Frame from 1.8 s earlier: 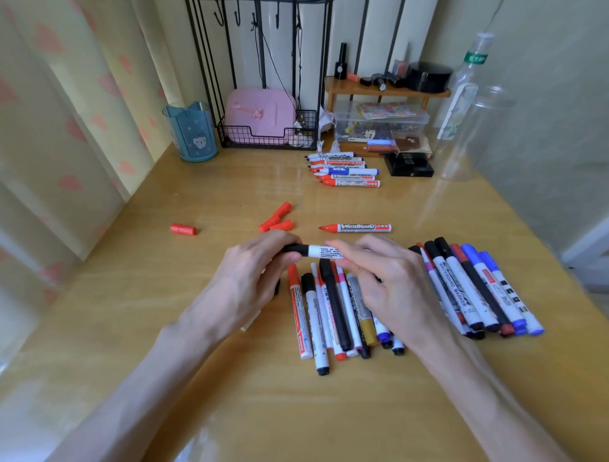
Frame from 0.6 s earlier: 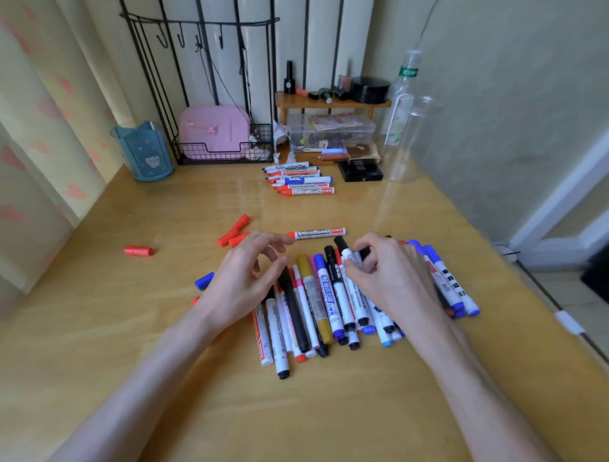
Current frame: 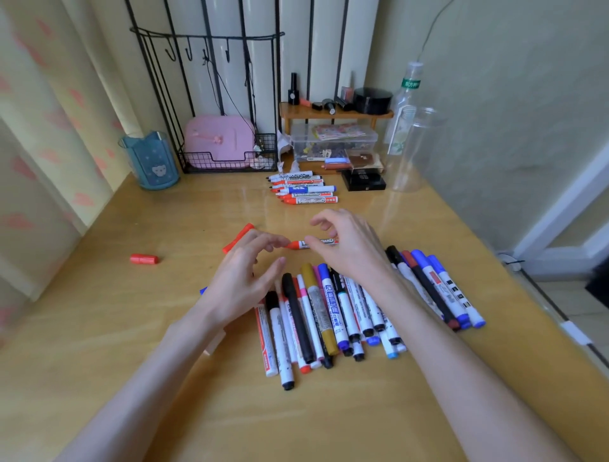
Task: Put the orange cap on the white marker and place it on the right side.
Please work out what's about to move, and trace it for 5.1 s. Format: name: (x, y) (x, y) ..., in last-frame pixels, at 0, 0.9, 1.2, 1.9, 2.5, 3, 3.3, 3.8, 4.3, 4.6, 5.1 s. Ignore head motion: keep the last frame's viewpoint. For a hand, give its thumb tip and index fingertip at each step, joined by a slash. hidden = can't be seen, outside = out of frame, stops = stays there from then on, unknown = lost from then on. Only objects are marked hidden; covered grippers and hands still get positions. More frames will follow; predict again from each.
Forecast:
white whiteboard marker with orange tip: (315, 244) (313, 242) (303, 235) (311, 249) (299, 268) (300, 270) (315, 269) (355, 294) (348, 301) stops
orange marker cap: (243, 248) (243, 248) (247, 244) (260, 256) (262, 272) (269, 272) (278, 267) (338, 259) stops
orange marker cap: (231, 246) (231, 246) (231, 246) (231, 246) (231, 246) (231, 246) (231, 246) (231, 246) (231, 246) (231, 246) (95, 255)
left hand: (283, 258)/(288, 244) (225, 236)/(231, 228) (249, 255)/(245, 239) (258, 263)/(253, 256) (268, 274)/(268, 268) (272, 272)/(273, 267) (283, 272)/(285, 254) (264, 264)/(270, 254) (243, 258)/(253, 250) (189, 245)/(202, 235) (120, 258)/(117, 254)
right hand: (305, 236)/(311, 222) (307, 248)/(305, 240) (299, 243)/(299, 234) (318, 255)/(311, 246) (297, 274)/(291, 257) (305, 275)/(297, 258) (306, 276)/(307, 261) (338, 275)/(345, 259) (325, 268)/(329, 270) (294, 253)/(294, 241) (266, 233)/(264, 221)

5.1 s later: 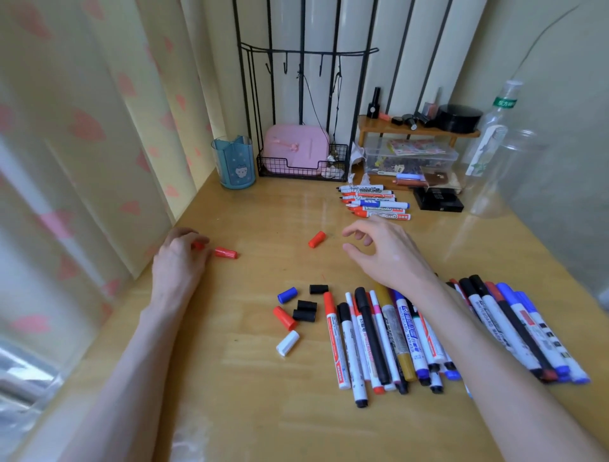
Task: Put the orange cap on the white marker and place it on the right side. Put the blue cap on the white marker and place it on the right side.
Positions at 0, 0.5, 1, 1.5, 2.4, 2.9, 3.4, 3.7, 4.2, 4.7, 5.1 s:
orange marker cap: (197, 246) (194, 241) (208, 231) (273, 232) (339, 275) (345, 283) (350, 283) (421, 260) (453, 280) hidden hidden
white marker with orange tip and red label: (383, 214) (375, 213) (382, 226) (372, 223) (379, 275) (372, 283) (382, 285) (436, 288) (458, 322) (458, 334) hidden
left hand: (206, 249)/(203, 245) (198, 247)/(199, 242) (204, 240)/(206, 227) (271, 240)/(275, 232) (323, 280)/(327, 268) (339, 281)/(340, 278) (349, 283)/(351, 268) (339, 280)/(344, 262) (337, 282)/(345, 270) (314, 271)/(325, 259) (293, 258)/(300, 246)
right hand: (345, 244)/(343, 233) (368, 228)/(372, 202) (377, 231)/(379, 210) (364, 226)/(364, 222) (377, 282)/(370, 268) (367, 287)/(364, 270) (372, 289)/(369, 276) (424, 279)/(427, 272) (427, 293)/(450, 279) (383, 269)/(391, 242) (365, 227)/(371, 195)

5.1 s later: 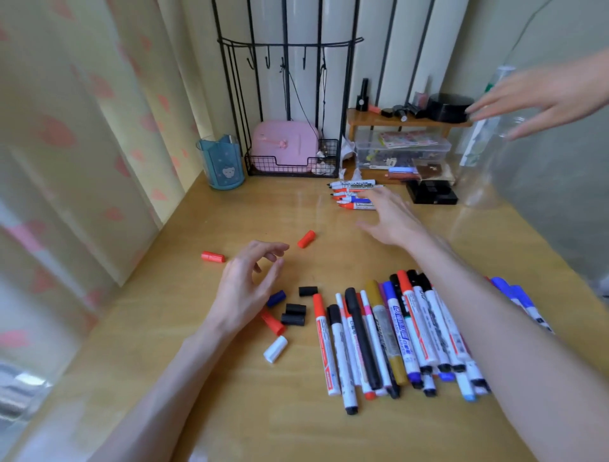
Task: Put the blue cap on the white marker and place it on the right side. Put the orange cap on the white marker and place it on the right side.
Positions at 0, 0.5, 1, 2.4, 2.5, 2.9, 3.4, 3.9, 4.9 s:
white marker with orange tip: (364, 207) (363, 214) hidden (376, 233) (376, 233) (376, 233) (376, 233) (376, 233) (369, 230)
white marker with blue label: (363, 200) (367, 207) (362, 228) (365, 292) (366, 292) (385, 287) (452, 311) (443, 319) (443, 319)
blue marker cap: (276, 299) (276, 299) (281, 298) (326, 286) (326, 286) (344, 282) (426, 270) (421, 274) (421, 274)
left hand: (280, 260)/(287, 247) (276, 260)/(284, 247) (281, 300)/(273, 297) (332, 289)/(334, 287) (333, 289)/(337, 288) (348, 294)/(348, 273) (345, 300)/(347, 279) (330, 287)/(333, 272) (309, 240)/(302, 237)
right hand: (356, 224)/(361, 191) (366, 215)/(365, 200) (358, 233)/(349, 217) (369, 292)/(364, 278) (372, 290)/(366, 279) (383, 288)/(379, 275) (422, 286)/(431, 268) (404, 276)/(406, 259) (374, 234)/(369, 225)

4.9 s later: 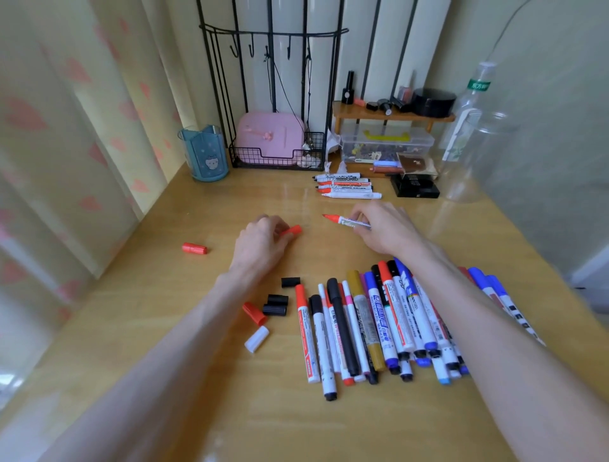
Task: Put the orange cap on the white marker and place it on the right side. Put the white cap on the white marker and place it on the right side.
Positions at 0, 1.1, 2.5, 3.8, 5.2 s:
orange marker cap: (291, 231) (291, 284) (299, 287) (322, 296) (322, 296)
white marker with orange tip: (352, 222) (341, 277) (336, 286) (332, 339) (332, 339)
left hand: (293, 231)/(285, 229) (287, 291)/(290, 283) (301, 288)/(306, 281) (267, 272)/(278, 260) (277, 288)/(264, 288)
right hand: (357, 226)/(353, 217) (369, 290)/(347, 271) (354, 290)/(334, 276) (315, 290)/(318, 269) (350, 208)/(350, 202)

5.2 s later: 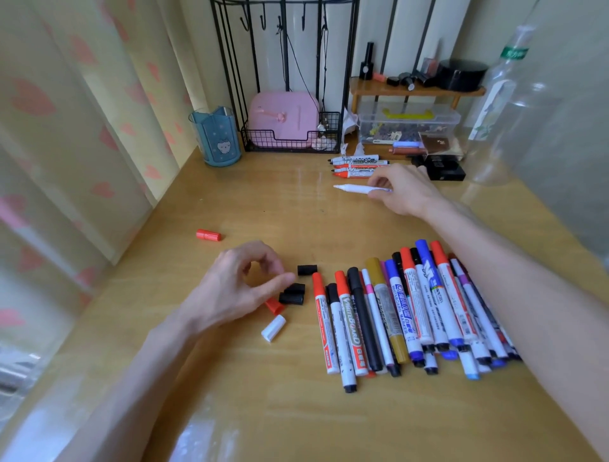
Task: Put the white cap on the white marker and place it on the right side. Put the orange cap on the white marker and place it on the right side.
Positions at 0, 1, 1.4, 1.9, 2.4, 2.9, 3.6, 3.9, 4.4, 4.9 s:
plain white marker: (366, 190) (365, 274) (355, 286) (366, 294) (390, 332) (382, 333) (376, 334) stops
white marker cap: (273, 328) (299, 275) (307, 278) (321, 269) (370, 266) (363, 271) stops
white whiteboard marker with orange tip: (358, 174) (358, 174) (358, 174) (358, 174) (358, 174) (358, 174) (358, 174) (358, 174) (359, 190) (350, 202)
orange marker cap: (273, 305) (273, 305) (273, 305) (273, 305) (273, 305) (266, 304) (274, 262) (273, 233) (275, 232) (286, 240)
left hand: (294, 276)/(281, 276) (305, 283)/(303, 279) (314, 283)/(315, 275) (327, 276)/(332, 262) (290, 293)/(286, 270) (280, 328)/(273, 296) (282, 266)/(277, 264) (274, 239)/(279, 224) (274, 236)/(276, 227) (287, 246)/(284, 237)
right hand: (369, 191)/(369, 186) (386, 269)/(374, 263) (366, 280)/(358, 272) (351, 288)/(365, 287) (368, 294)/(404, 318) (363, 290)/(396, 310) (352, 264)/(360, 247) (343, 211)/(355, 176) (353, 193)/(358, 170) (350, 208)/(349, 203)

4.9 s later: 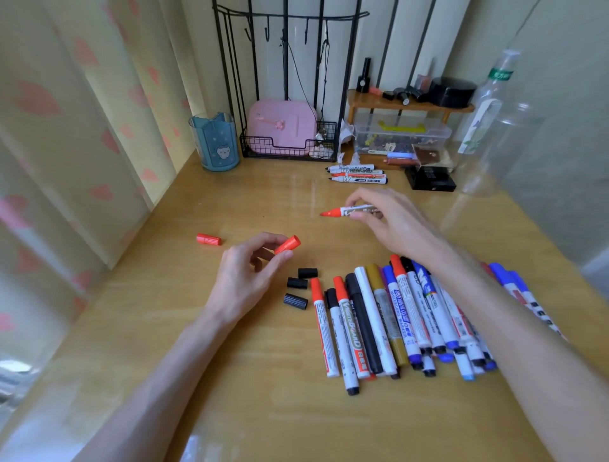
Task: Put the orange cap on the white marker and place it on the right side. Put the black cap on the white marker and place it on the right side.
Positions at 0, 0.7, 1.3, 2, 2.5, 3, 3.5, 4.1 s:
white whiteboard marker with orange tip: (352, 210) (354, 265) (343, 274) (343, 272) (348, 250) (312, 346) stops
orange marker cap: (287, 246) (303, 270) (314, 271) (306, 266) (325, 226) (316, 286) (307, 295) (307, 295)
black ribbed marker cap: (295, 301) (295, 301) (295, 301) (295, 301) (297, 288) (284, 273) stops
left hand: (289, 251)/(286, 243) (306, 274)/(306, 265) (313, 273)/(316, 269) (309, 271)/(312, 247) (294, 290)/(287, 286) (280, 269)/(278, 266) (259, 246)/(261, 237) (234, 240)/(230, 220)
right hand: (351, 216)/(349, 211) (357, 267)/(353, 259) (346, 273)/(341, 265) (339, 274)/(338, 263) (338, 248)/(342, 240) (296, 316)/(302, 314) (322, 211)/(331, 179) (342, 192)/(352, 166)

